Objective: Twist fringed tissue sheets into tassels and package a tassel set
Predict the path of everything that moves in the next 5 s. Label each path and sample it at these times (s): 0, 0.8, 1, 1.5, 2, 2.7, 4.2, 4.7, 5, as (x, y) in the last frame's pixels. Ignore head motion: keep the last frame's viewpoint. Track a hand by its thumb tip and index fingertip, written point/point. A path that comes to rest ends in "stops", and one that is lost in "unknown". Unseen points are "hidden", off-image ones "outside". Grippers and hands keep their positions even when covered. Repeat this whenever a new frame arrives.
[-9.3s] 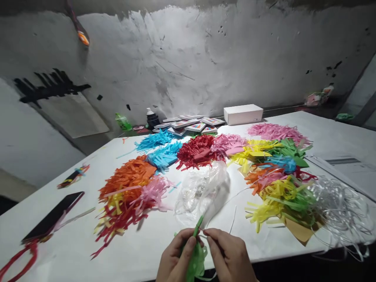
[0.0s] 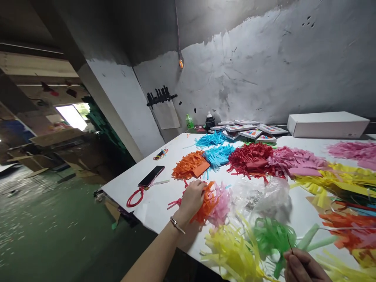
pink tissue tassel: (220, 204) (225, 212) (237, 233) (243, 241) (244, 248) (249, 252) (253, 234) stops
red tissue tassel: (182, 199) (193, 200) (193, 200) (193, 200) (193, 200) (193, 200) (201, 198) (253, 252) (267, 265)
threading needle with white ribbon: hidden hidden hidden (269, 246) (258, 241) (256, 235) hidden (278, 244) (278, 255)
left hand: (206, 192)/(213, 193) (227, 212)/(227, 221) (241, 230)/(241, 233) (245, 234)/(249, 232) (244, 233)/(249, 236) (251, 244)/(255, 251) (197, 200)/(201, 199) (260, 280)/(273, 272) (270, 275)/(278, 276)

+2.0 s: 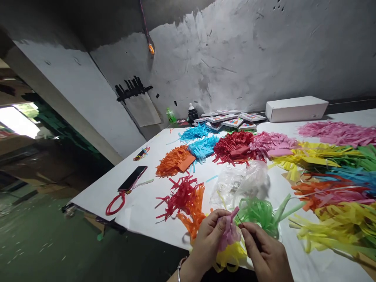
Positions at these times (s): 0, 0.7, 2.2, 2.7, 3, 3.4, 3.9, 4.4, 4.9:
pink tissue tassel: (229, 230) (234, 233) (238, 216) stops
red tissue tassel: (179, 197) (179, 197) (184, 193) (235, 233) (247, 242) (240, 247) (237, 249) (237, 250) (236, 246)
threading needle with white ribbon: (240, 222) (239, 217) hidden (257, 221) (257, 230) (258, 239) (250, 239) stops
left hand: (228, 218)/(233, 219) (234, 226)/(239, 231) (180, 195)/(184, 194) (242, 256)/(252, 247) (249, 250)/(256, 249) (247, 242)/(245, 246) (242, 237)/(241, 243) (242, 239)/(242, 243) (241, 239)/(243, 239)

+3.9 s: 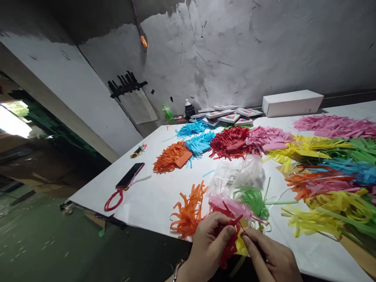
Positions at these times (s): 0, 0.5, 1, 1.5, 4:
red tissue tassel: (230, 237) (230, 238) (229, 235) (228, 235) (301, 184)
left hand: (234, 226)/(234, 231) (235, 228)/(235, 232) (234, 228)/(236, 228) (232, 229)/(236, 228) (359, 166)/(354, 164)

